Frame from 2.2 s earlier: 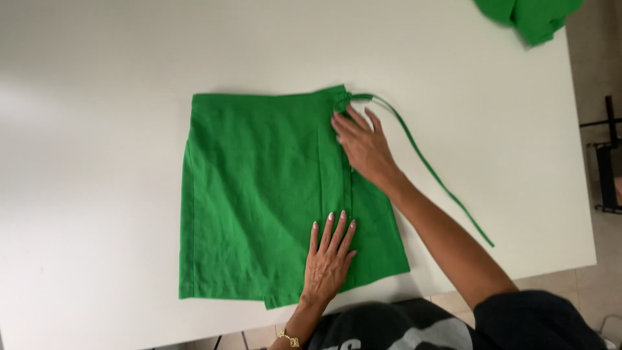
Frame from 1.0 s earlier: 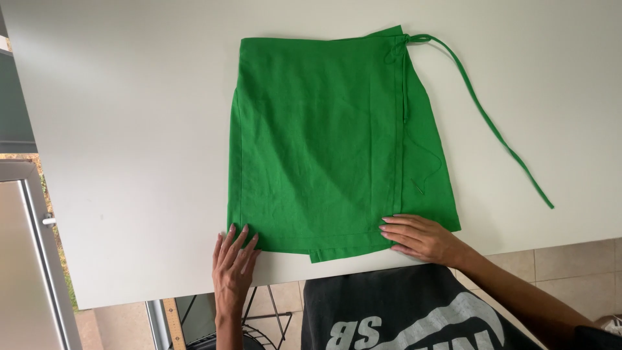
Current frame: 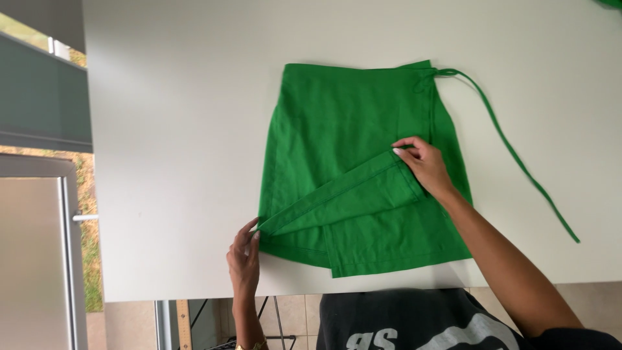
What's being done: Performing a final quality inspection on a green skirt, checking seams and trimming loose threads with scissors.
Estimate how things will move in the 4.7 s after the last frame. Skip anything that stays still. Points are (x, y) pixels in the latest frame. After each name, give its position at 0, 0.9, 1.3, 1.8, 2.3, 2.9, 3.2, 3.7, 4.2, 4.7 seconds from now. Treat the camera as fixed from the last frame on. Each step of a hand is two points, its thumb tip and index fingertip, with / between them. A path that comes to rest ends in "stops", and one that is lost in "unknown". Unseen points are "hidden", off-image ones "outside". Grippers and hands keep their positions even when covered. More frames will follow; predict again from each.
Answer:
green wrap skirt: (362, 167) (359, 166) (351, 172) (345, 174) stops
sewing needle with green thread: (439, 211) (439, 211) (439, 211) (442, 213) (501, 226) (459, 157) (441, 128) (484, 105) (490, 105) (547, 86)
left hand: (255, 235)/(257, 221) (262, 255)/(261, 250) (308, 252)/(297, 227) (409, 173)/(412, 161) (428, 163)/(429, 158) (430, 151)/(433, 144) (417, 132)/(418, 124) (401, 125)/(402, 121) (432, 104)/(438, 98) (447, 98)/(455, 96)
right hand: (396, 151)/(395, 148) (427, 255)/(419, 251) (416, 273)/(403, 276) (435, 217)/(441, 217) (506, 245)/(509, 242) (448, 172)/(454, 146) (431, 134)/(433, 137) (411, 100)/(418, 109) (432, 115)/(435, 122) (535, 95)/(535, 93)

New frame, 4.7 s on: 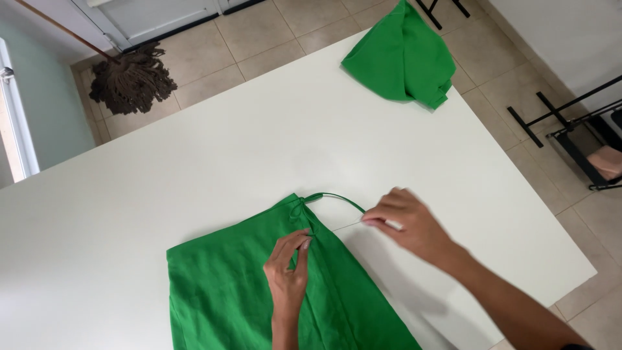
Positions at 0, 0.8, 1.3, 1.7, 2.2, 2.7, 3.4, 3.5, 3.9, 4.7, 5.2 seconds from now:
sewing needle with green thread: (363, 222) (310, 237) (307, 235) (305, 245) (353, 265) (300, 272) (311, 267) (309, 266) (296, 262) (293, 260) (301, 253)
left hand: (305, 242)/(310, 238) (311, 251)/(316, 251) (311, 250)/(317, 251) (303, 249)/(309, 249) (282, 254)/(288, 254) (291, 273)/(295, 272) (280, 269)/(283, 268) (277, 267)/(283, 267) (270, 268)/(275, 269) (292, 265)/(292, 265) (294, 267)/(296, 264)
right hand: (365, 223)/(364, 222) (312, 232)/(310, 232) (312, 232)/(313, 234) (314, 260)/(305, 245) (363, 246)/(361, 249) (299, 289)/(306, 272) (316, 268)/(316, 270) (312, 268)/(312, 269) (300, 264)/(296, 256) (300, 263)/(297, 252) (308, 244)/(307, 247)

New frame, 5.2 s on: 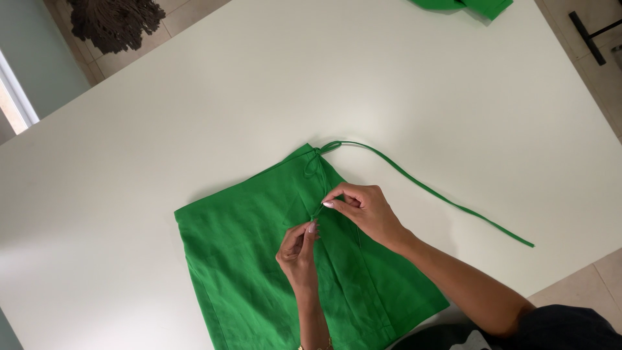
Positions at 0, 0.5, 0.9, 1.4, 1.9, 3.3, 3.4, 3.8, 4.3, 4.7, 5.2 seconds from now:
sewing needle with green thread: (319, 212) (324, 206) (321, 208) (320, 209) (356, 235) (355, 233) (357, 234) (356, 234) (355, 235) (356, 240) (358, 230)
left hand: (311, 226)/(314, 223) (305, 221)/(311, 218) (315, 216)/(317, 212) (310, 217)/(315, 215) (303, 219)/(309, 217) (288, 225)/(297, 227) (287, 225)/(296, 227) (289, 227)/(297, 229) (317, 222)/(313, 217) (316, 218)/(320, 216) (335, 199)/(341, 195)
right hand: (327, 204)/(326, 207) (332, 200)/(332, 200) (324, 205)/(318, 205) (356, 199)/(320, 191) (335, 204)/(332, 198) (328, 207)/(320, 215) (330, 202)/(322, 217) (321, 213)/(325, 217) (321, 214)/(322, 219) (328, 206)/(332, 210) (347, 199)/(345, 201)

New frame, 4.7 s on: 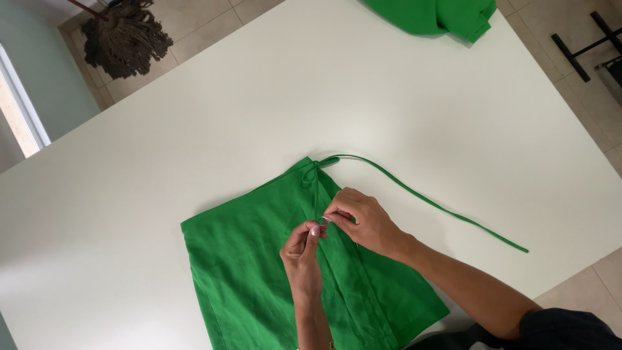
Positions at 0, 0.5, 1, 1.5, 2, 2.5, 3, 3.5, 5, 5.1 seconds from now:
sewing needle with green thread: (355, 248) (356, 237) (362, 226) (385, 165) (396, 128) (331, 202) (328, 210) (335, 219) (344, 250) (344, 252)
left hand: (316, 228)/(320, 226) (334, 208)/(339, 204) (349, 202)/(352, 195) (332, 203)/(338, 203) (327, 209)/(332, 210) (327, 212)/(331, 211) (322, 211)/(326, 205) (318, 210)/(323, 209) (313, 225)/(317, 222) (314, 225)/(318, 223)
right hand: (327, 215)/(331, 219) (345, 208)/(343, 210) (362, 198)/(356, 202) (396, 162)/(390, 162) (416, 124)/(425, 131) (339, 198)/(330, 201) (342, 215)/(324, 203) (385, 285)/(391, 278) (322, 228)/(319, 217) (323, 226)/(322, 219)

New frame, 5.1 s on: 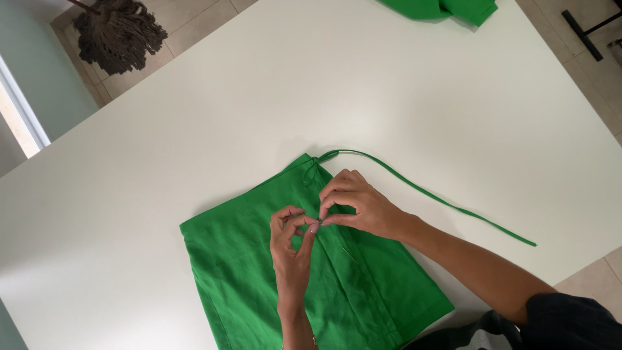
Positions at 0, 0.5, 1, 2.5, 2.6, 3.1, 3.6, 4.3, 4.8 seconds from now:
sewing needle with green thread: (345, 251) (346, 251) (346, 251) (308, 213) (306, 211) (311, 214) (311, 233) (337, 243) (340, 241)
left hand: (314, 224)/(317, 221) (318, 224)/(320, 223) (316, 223)/(319, 223) (303, 217)/(301, 212) (302, 219)/(300, 211) (307, 218)/(304, 215) (304, 232)/(308, 233) (327, 233)/(333, 236) (330, 236)/(337, 237)
right hand: (323, 225)/(322, 217) (327, 218)/(329, 219) (330, 217)/(327, 203) (314, 208)/(317, 210) (313, 207)/(316, 209) (319, 212)/(318, 213) (320, 234)/(303, 213) (333, 231)/(338, 223) (339, 226)/(340, 226)

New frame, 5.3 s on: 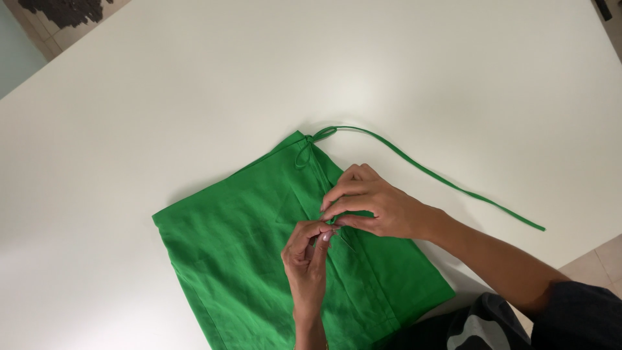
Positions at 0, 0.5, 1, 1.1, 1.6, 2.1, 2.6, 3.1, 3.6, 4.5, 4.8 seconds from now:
sewing needle with green thread: (337, 234) (339, 235) (342, 239) (343, 240) (340, 235) (345, 241) (347, 241) (348, 240) (360, 230) (363, 223) (363, 224)
left hand: (328, 230)/(333, 229) (323, 228)/(326, 227) (323, 225)/(328, 226) (325, 224)/(328, 225) (326, 225)/(327, 218) (332, 222)/(337, 219) (343, 223)/(345, 220) (337, 221)/(338, 217) (322, 226)/(333, 231) (341, 216)/(344, 221) (321, 213)/(329, 219)
right hand: (336, 226)/(324, 218) (331, 220)/(331, 217) (331, 221)/(343, 226) (332, 221)/(342, 224) (337, 216)/(341, 213) (345, 215)/(344, 211) (348, 231)/(352, 215) (363, 210)/(365, 209) (361, 191)/(361, 195) (351, 192)/(363, 201) (368, 194)/(366, 201)

